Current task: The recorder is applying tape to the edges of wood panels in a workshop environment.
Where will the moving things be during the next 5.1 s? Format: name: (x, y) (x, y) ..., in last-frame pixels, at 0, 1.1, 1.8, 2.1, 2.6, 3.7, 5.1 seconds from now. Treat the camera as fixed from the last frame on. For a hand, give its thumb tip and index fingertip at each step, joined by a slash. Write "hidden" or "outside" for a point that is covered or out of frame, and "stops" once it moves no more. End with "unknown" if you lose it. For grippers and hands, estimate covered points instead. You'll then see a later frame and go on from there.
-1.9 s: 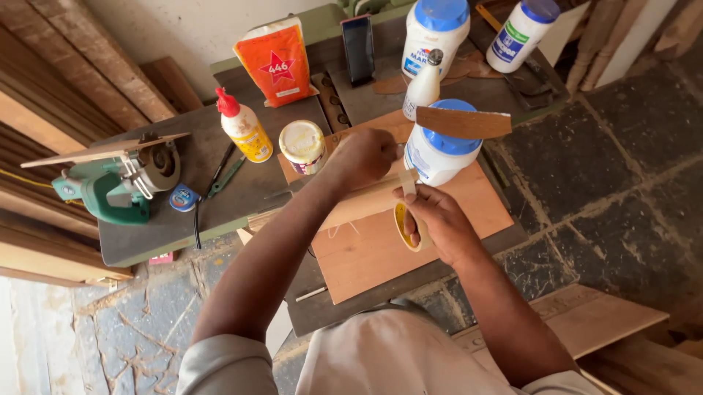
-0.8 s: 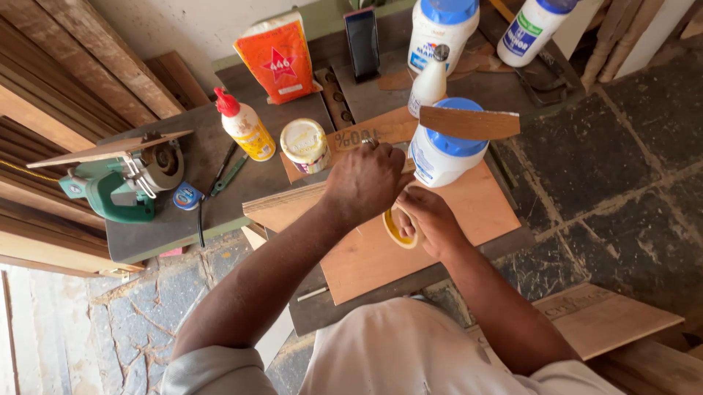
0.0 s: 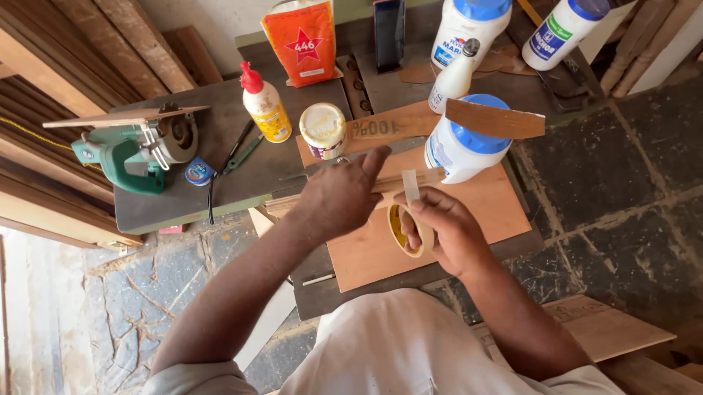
roll of masking tape: (410, 229) (395, 226) (377, 253) (394, 255) (380, 252) (378, 241) (383, 255)
left hand: (378, 201)/(380, 152) (386, 196)/(391, 173) (406, 178)/(382, 164) (364, 199)/(364, 160) (353, 221)/(369, 178) (375, 192)/(354, 182) (341, 238)/(345, 186)
right hand: (418, 204)/(399, 205) (393, 198)/(385, 207) (376, 225)/(375, 228) (397, 233)/(384, 239) (383, 214)/(364, 220) (372, 206)/(366, 220) (369, 216)/(360, 230)

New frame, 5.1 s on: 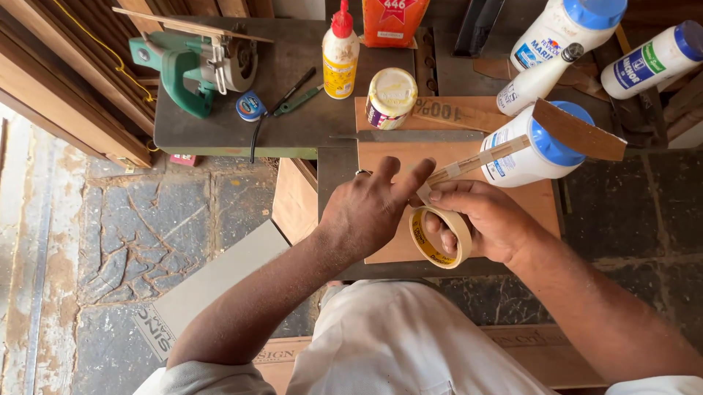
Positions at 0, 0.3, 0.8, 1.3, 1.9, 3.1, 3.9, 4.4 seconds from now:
roll of masking tape: (439, 236) (436, 243) (407, 234) (413, 249) (417, 255) (385, 254) (381, 242) (408, 265)
left hand: (400, 207)/(426, 155) (402, 203)/(404, 177) (400, 202)/(401, 177) (422, 190)/(398, 179) (376, 220)/(371, 179) (368, 219)/(365, 195) (382, 199)/(363, 184) (387, 206)/(370, 187)
right hand: (438, 193)/(420, 205) (434, 205)/(418, 217) (401, 204)/(402, 216) (417, 213)/(409, 225) (425, 228)/(404, 233) (381, 218)/(374, 228) (380, 216)/(373, 220) (408, 245)/(398, 255)

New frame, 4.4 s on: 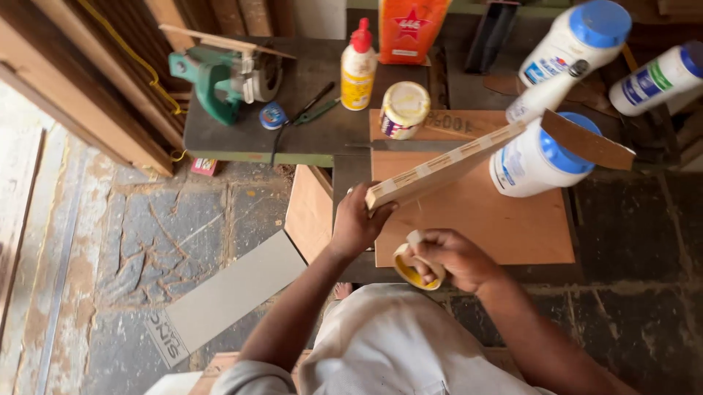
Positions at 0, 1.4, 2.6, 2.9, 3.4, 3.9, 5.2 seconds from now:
roll of masking tape: (418, 266) (507, 230) (524, 224) (510, 229) (486, 225) (460, 257) (475, 261)
square white-laminated plywood panel: (445, 169) (453, 185) (438, 180) (435, 180) (434, 177) (432, 180) (435, 194)
left hand: (398, 208)/(382, 189) (521, 170)/(513, 168) (495, 187)/(508, 169) (495, 188)/(504, 174) (524, 184)/(500, 169) (526, 186)/(502, 169) (463, 203)/(467, 188)
right hand: (418, 245)/(409, 256) (514, 206)/(497, 207) (531, 190)/(509, 195) (520, 201)/(500, 207) (496, 192)/(489, 213) (462, 229)/(458, 240) (487, 224)/(461, 225)

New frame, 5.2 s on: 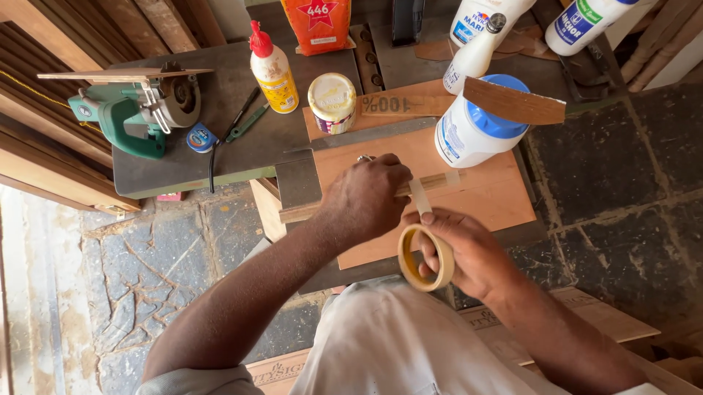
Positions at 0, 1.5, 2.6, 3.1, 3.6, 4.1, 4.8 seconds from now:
roll of masking tape: (425, 257) (416, 266) (381, 245) (369, 265) (398, 266) (365, 252) (362, 246)
left hand: (400, 201)/(402, 183) (369, 205)/(364, 174) (367, 222)/(370, 196) (394, 198)/(367, 187) (336, 213)/(325, 198) (342, 232)/(339, 175) (348, 226)/(342, 197)
right hand: (428, 217)/(406, 221) (418, 241)/(404, 245) (376, 214)/(366, 223) (381, 229)/(374, 237) (402, 247)/(384, 248) (365, 215)/(351, 225) (353, 214)/(344, 225)

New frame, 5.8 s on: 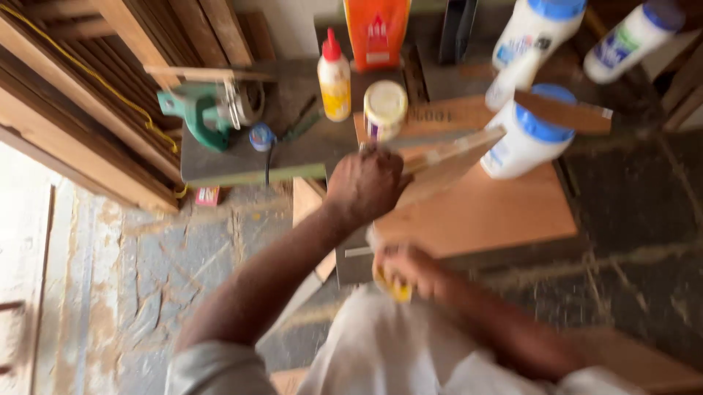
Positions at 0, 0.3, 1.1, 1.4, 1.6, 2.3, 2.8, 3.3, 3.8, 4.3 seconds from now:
roll of masking tape: (393, 274) (421, 258) (420, 249) (413, 261) (407, 249) (398, 240) (396, 239) (395, 262) (463, 188) (473, 181)
square white-laminated plywood panel: (428, 168) (430, 172) (422, 172) (420, 167) (421, 165) (426, 178) (416, 166) (424, 159) (433, 183) (396, 195)
left hand: (414, 180)/(393, 170) (385, 198)/(383, 163) (377, 217)/(374, 184) (367, 210)/(361, 187) (368, 210)/(362, 189) (355, 204)/(358, 173) (380, 195)/(361, 183) (382, 194)/(362, 181) (382, 224)/(375, 202) (317, 248)/(315, 229)
right hand: (385, 246)/(383, 255) (416, 241)/(404, 248) (385, 205)/(376, 221) (386, 216)/(375, 230) (377, 215)/(371, 226) (371, 204)/(363, 219) (374, 209)/(370, 217) (390, 262)/(380, 245) (470, 198)/(456, 188) (461, 224)/(444, 205)

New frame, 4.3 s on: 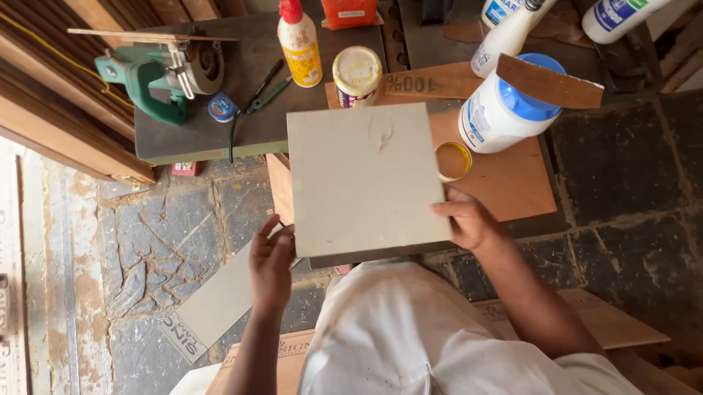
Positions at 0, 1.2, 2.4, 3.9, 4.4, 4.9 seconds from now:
square white-laminated plywood panel: (367, 179) (380, 174) (380, 174) (368, 192) (628, 221) hidden
left hand: (283, 239)/(280, 218) (357, 237)/(322, 200) (362, 244)/(324, 203) (307, 207)/(314, 204) unknown
right hand: (436, 207)/(420, 187) (373, 179)/(380, 140) (375, 191)/(373, 155) (431, 219)/(442, 202) (658, 354)/(642, 328) unknown

